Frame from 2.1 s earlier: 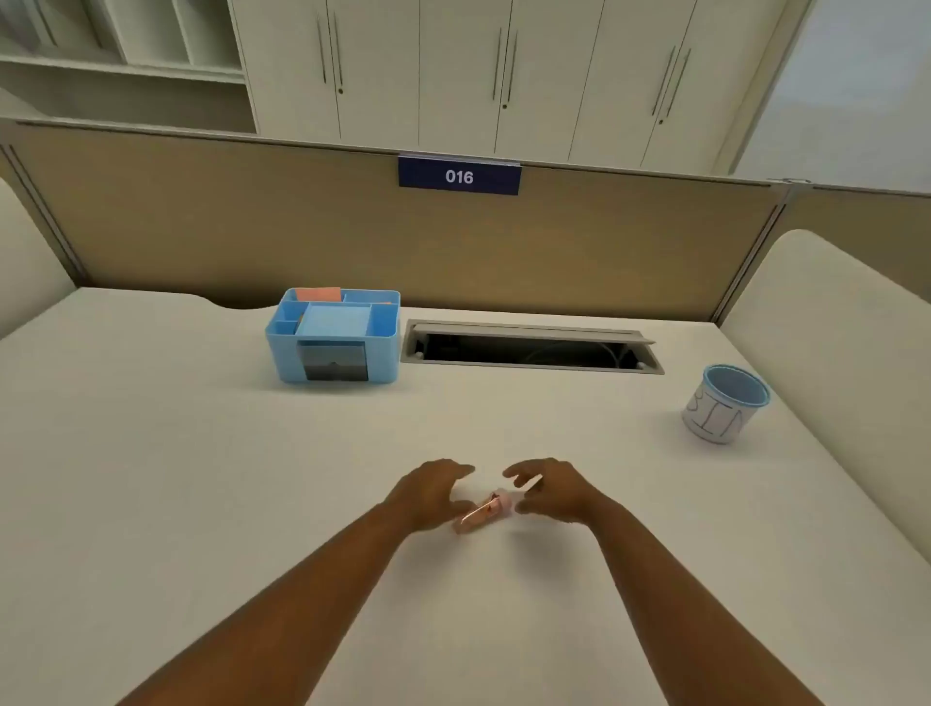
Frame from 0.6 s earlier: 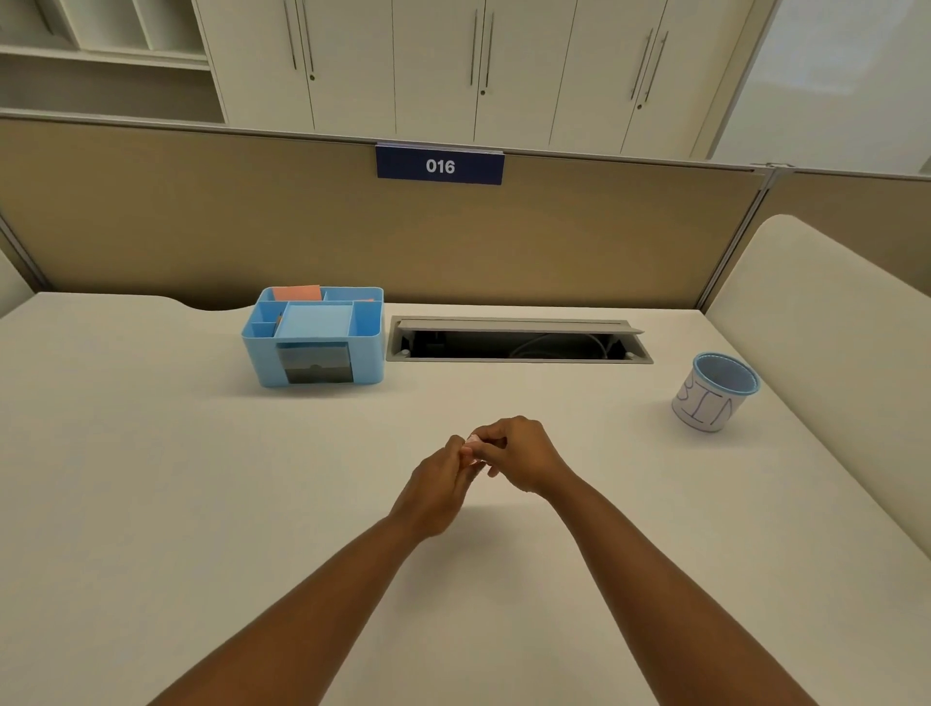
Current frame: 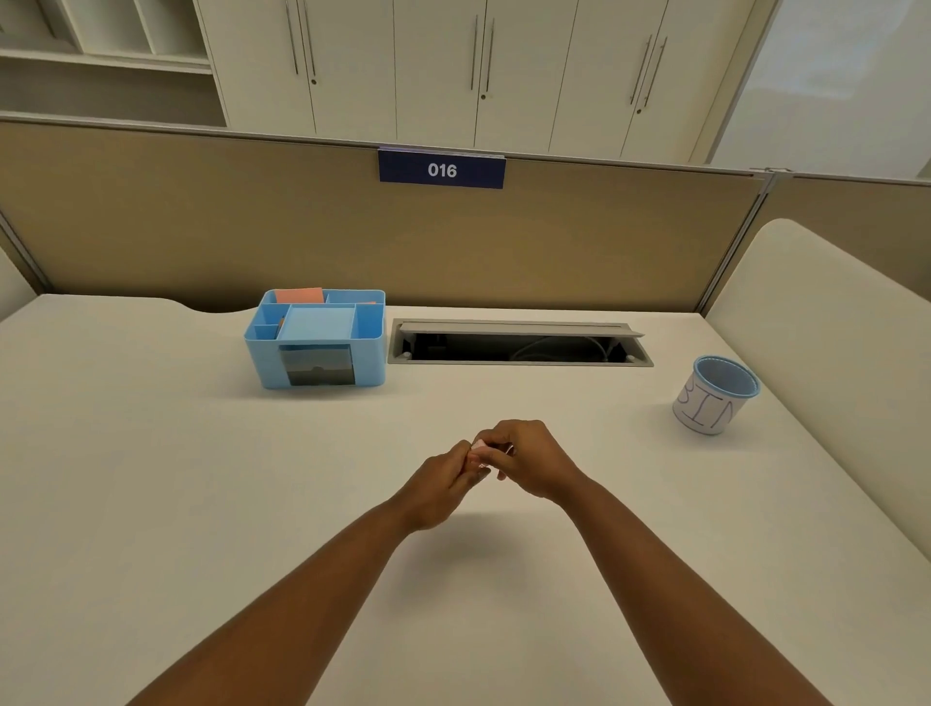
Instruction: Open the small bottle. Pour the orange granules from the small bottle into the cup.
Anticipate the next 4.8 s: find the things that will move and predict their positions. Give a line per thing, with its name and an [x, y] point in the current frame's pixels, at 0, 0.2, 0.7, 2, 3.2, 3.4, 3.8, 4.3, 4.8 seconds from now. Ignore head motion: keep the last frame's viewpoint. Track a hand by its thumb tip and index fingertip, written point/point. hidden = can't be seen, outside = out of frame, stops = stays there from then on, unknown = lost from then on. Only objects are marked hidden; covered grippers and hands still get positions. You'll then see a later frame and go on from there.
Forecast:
small clear bottle: hidden hidden [480, 451] [448, 444] [739, 390] [766, 379] [753, 375] [745, 375] [740, 375]
pink bottle cap: [479, 447] [479, 446] [495, 426] [502, 484] stops
left hand: [484, 464]/[479, 473] [484, 460]/[482, 464] [490, 455]/[484, 459] [460, 437]/[449, 422] [607, 434]/[586, 401] [607, 437]/[588, 405] [623, 439]/[588, 407] stops
right hand: [473, 445]/[470, 454] [470, 441]/[470, 443] [473, 421]/[482, 426] [498, 477]/[506, 450] [743, 407]/[746, 404] [772, 390]/[780, 389] [756, 379]/[783, 374] [752, 370]/[764, 359] [742, 372]/[751, 363]

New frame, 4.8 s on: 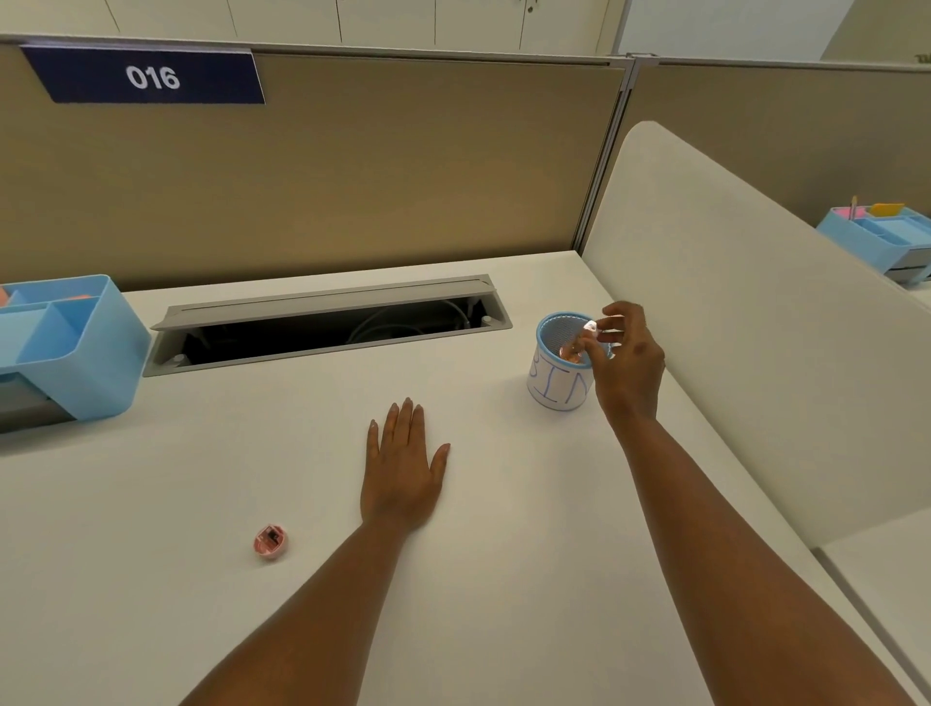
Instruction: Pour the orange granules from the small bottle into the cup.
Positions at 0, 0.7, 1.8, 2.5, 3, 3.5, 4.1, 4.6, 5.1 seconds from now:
small clear bottle: [580, 342] [579, 336] [579, 342] [585, 331] [585, 321] [577, 315] [562, 305] stops
left hand: [442, 446]/[415, 401] [442, 445]/[415, 402] [443, 444]/[417, 400] [442, 438]/[418, 404] [593, 326]/[587, 301] [587, 323]/[587, 296] [565, 292]/[550, 284] stops
right hand: [585, 336]/[596, 322] [588, 320]/[620, 288] [587, 323]/[593, 307] [598, 313]/[604, 291] [587, 316]/[589, 293] [583, 309]/[593, 285] [587, 339]/[583, 316] [579, 343]/[554, 320] [579, 342]/[568, 311]

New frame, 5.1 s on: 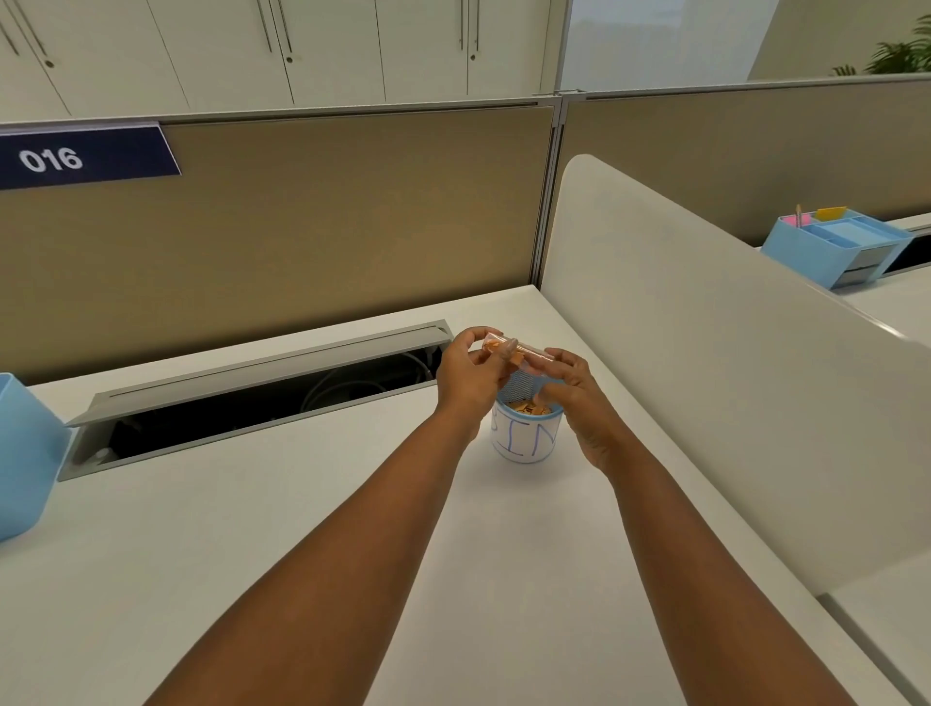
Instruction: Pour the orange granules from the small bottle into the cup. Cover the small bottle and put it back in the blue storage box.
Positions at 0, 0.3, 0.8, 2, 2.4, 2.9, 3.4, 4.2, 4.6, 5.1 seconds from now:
small clear bottle: [515, 352] [527, 352] [499, 357] [530, 366] [510, 363] [355, 415] [34, 559] outside outside outside
pink bottle cap: [195, 677] [195, 677] [195, 677] [195, 677] [195, 677] [195, 677] [195, 677] outside outside outside
left hand: [511, 342]/[499, 331] [526, 340]/[511, 330] [493, 338]/[475, 321] [497, 338]/[483, 322] [462, 337]/[489, 353] [340, 436]/[360, 407] [37, 595]/[37, 549] outside outside outside
right hand: [532, 394]/[521, 358] [529, 390]/[531, 358] [546, 390]/[536, 373] [520, 381]/[538, 334] [502, 372]/[516, 347] [345, 443]/[338, 367] [161, 685]/[200, 608] outside outside outside

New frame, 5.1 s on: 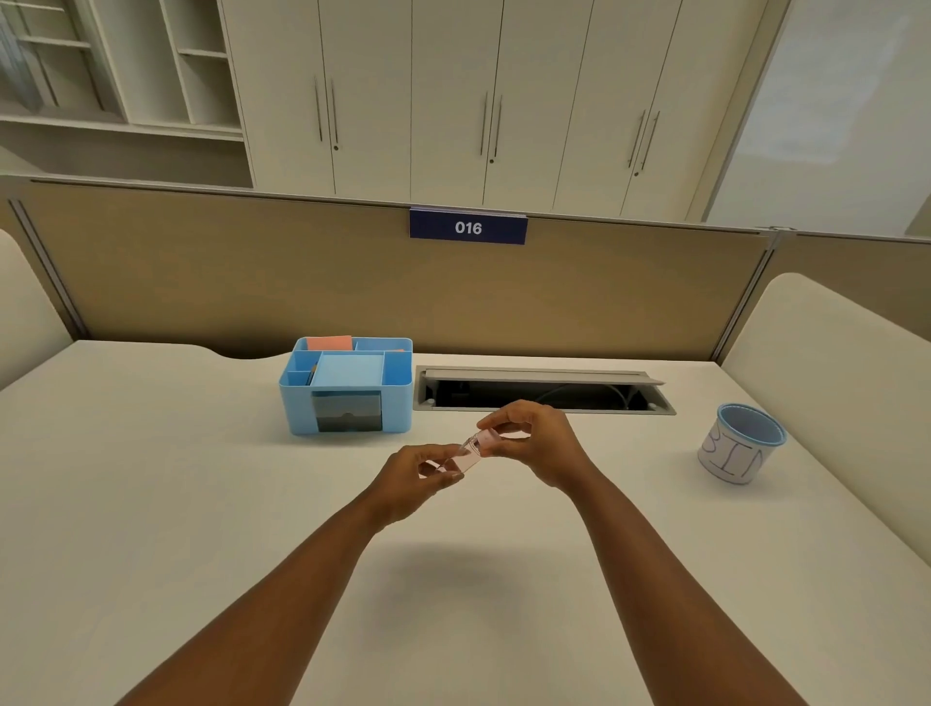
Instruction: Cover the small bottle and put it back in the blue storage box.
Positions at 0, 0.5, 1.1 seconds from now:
small clear bottle: [467, 456] [467, 455] [445, 457]
pink bottle cap: [484, 440] [478, 439] [463, 446]
left hand: [460, 471]/[460, 444] [464, 470]/[463, 444] [447, 472]/[441, 437]
right hand: [478, 446]/[478, 427] [476, 440]/[474, 424] [458, 451]/[454, 430]

